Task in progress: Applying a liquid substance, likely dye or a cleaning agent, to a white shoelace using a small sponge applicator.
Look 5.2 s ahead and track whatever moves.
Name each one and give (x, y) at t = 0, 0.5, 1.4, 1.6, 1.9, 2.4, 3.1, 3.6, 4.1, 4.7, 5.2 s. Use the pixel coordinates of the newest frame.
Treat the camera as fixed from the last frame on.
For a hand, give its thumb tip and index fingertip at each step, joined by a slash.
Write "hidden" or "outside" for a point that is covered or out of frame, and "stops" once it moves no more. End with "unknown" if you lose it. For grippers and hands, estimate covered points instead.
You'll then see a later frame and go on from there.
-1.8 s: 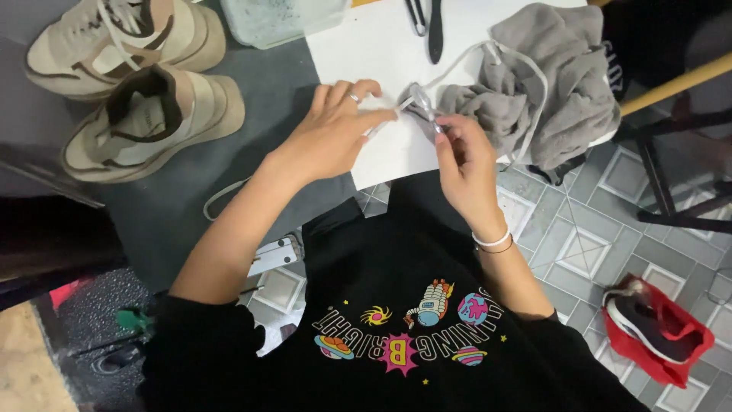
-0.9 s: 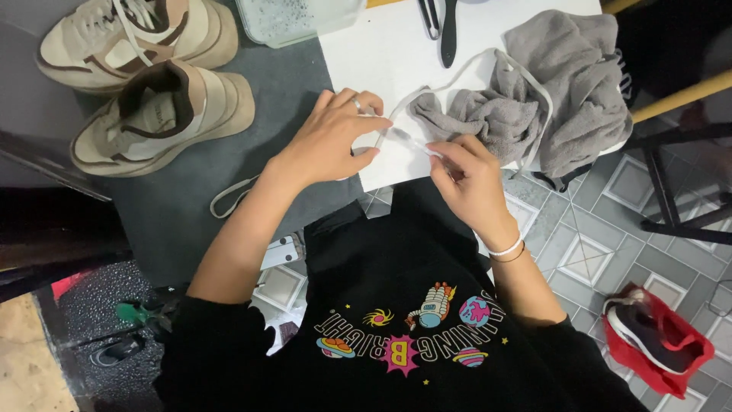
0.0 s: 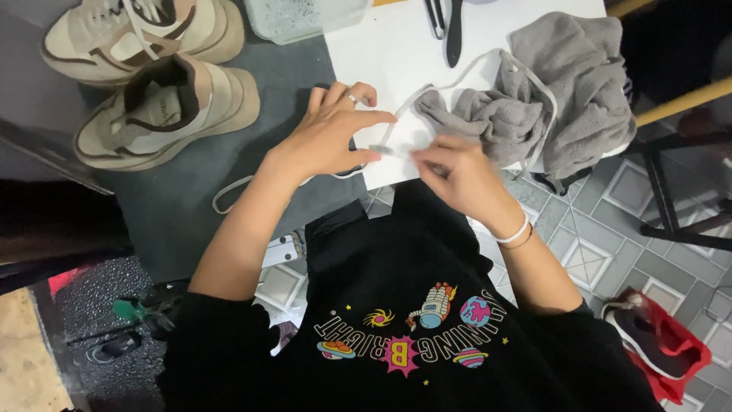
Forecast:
small clear-handled brush: (412, 157) (420, 138) (416, 152) (416, 155) (419, 153) (418, 152) (413, 153) (411, 155) (414, 151) (423, 142) (414, 150)
right hand: (418, 163)/(413, 162) (428, 149)/(419, 146) (420, 163)/(412, 161) (422, 162)/(414, 158) (423, 162)/(417, 161) (424, 157)/(418, 157) (418, 159)/(415, 157) (417, 162)/(411, 159) (419, 159)/(416, 158) (427, 153)/(423, 152) (418, 156)/(413, 156)

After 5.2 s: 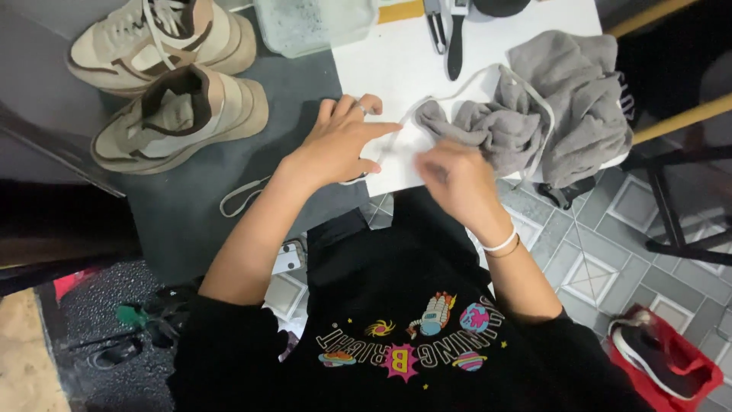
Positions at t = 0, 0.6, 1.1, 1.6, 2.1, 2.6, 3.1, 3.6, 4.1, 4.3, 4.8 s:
small clear-handled brush: (416, 158) (420, 154) (421, 150) (426, 148) (420, 149) (421, 150) (413, 164) (425, 145) (419, 153) (422, 151) (418, 157)
right hand: (419, 164)/(415, 164) (422, 162)/(418, 162) (429, 160)/(422, 159) (431, 155)/(429, 159) (425, 157)/(419, 157) (428, 159)/(420, 158) (418, 167)/(414, 169) (429, 153)/(428, 152) (424, 160)/(419, 160) (429, 161)/(424, 161) (422, 162)/(420, 163)

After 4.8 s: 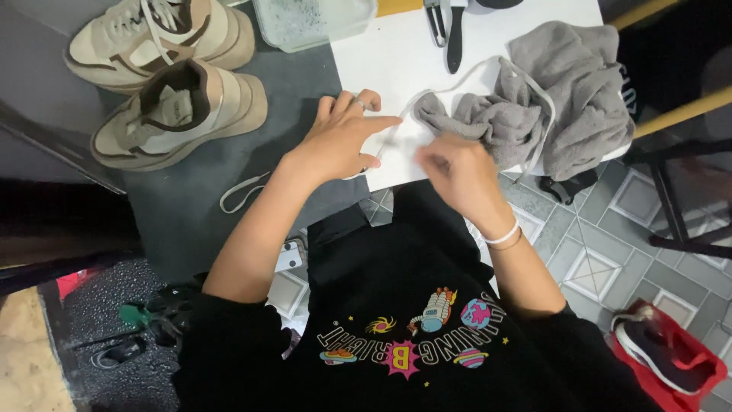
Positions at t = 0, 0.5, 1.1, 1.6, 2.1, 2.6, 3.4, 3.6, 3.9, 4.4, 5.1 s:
small clear-handled brush: (417, 151) (415, 154) (441, 137) (410, 146) (419, 138) (416, 147) (417, 139) (418, 138) (408, 155) (415, 139) (409, 152)
left hand: (376, 166)/(392, 126) (376, 166)/(392, 125) (380, 147)/(398, 115) (375, 156)/(400, 118) (373, 160)/(399, 118) (376, 161)/(392, 122) (375, 157)/(400, 116) (374, 157)/(399, 115) (375, 157)/(399, 116) (374, 158)/(399, 114) (367, 167)/(383, 130)
right hand: (421, 156)/(419, 157) (420, 158)/(417, 162) (449, 146)/(444, 144) (418, 158)/(422, 164) (424, 154)/(417, 151) (418, 160)/(414, 158) (424, 153)/(419, 150) (424, 151)/(421, 149) (410, 160)/(419, 173) (422, 151)/(419, 151) (412, 164)/(411, 166)

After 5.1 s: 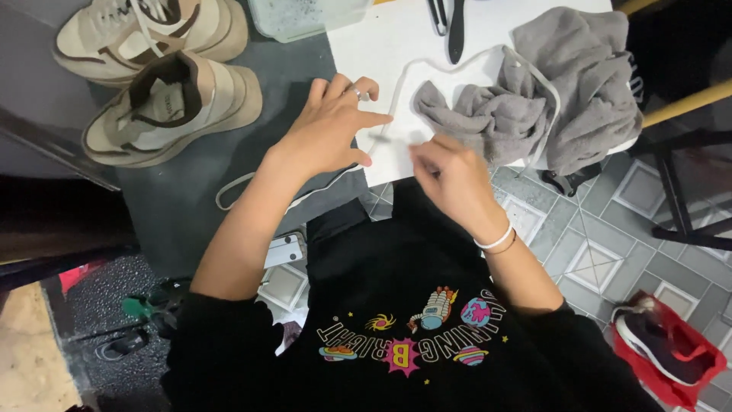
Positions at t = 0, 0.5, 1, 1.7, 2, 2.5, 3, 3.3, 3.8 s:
white shoelace: (390, 114) (392, 114) (393, 107) (394, 107) (395, 106) (397, 106) (395, 108) (396, 108) (397, 101)
small clear-handled brush: (409, 147) (404, 156) (416, 133) (409, 145) (421, 130) (414, 145) outside outside (419, 7)
left hand: (366, 162)/(383, 124) (367, 164)/(387, 122) (368, 164)/(397, 99) (368, 165)/(400, 100) (368, 164)/(401, 99) (368, 166)/(401, 101) (367, 165)/(402, 102) (367, 165)/(402, 100) (367, 170)/(398, 95)
right hand: (413, 159)/(411, 161) (408, 164)/(407, 170) (424, 144)/(420, 141) (414, 158)/(412, 161) (427, 146)/(422, 144) (420, 159)/(416, 159) outside/(402, 2) outside (431, 124)/(436, 103)

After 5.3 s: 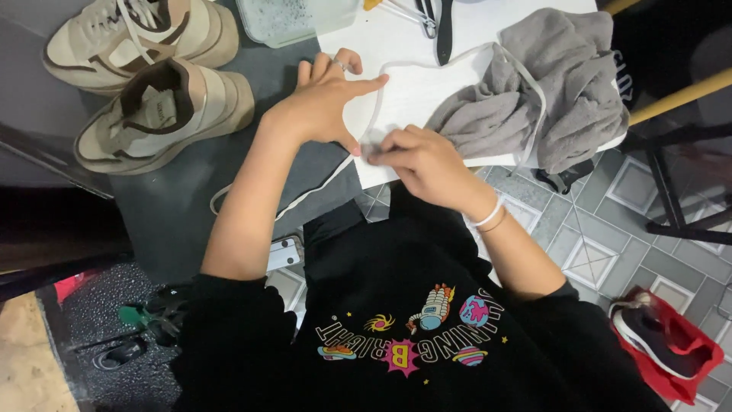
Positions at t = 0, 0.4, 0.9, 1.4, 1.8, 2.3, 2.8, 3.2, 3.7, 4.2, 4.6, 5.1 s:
white shoelace: (379, 101) (379, 95) (382, 105) (383, 112) (394, 99) (393, 112) stops
small clear-handled brush: (404, 11) (404, 11) (404, 11) (404, 11) (404, 11) (404, 11) outside outside outside outside (377, 3) (373, 6)
left hand: (361, 154)/(384, 77) (368, 160)/(389, 79) (367, 168)/(389, 77) (356, 122)/(385, 115) (371, 109)/(398, 90) (362, 149)/(390, 119) (384, 140)/(399, 112) (376, 142)/(397, 114) (376, 143)/(396, 113) (374, 151)/(396, 112) stops
right hand: (386, 160)/(368, 161) (384, 134)/(369, 129) (454, 118)/(442, 102) (417, 129)/(404, 116) (438, 131)/(429, 119) (433, 98)/(434, 81) (415, 3)/(403, 6) outside/(387, 1) outside/(397, 4) outside (393, 11)/(386, 15) (390, 12)/(379, 9)

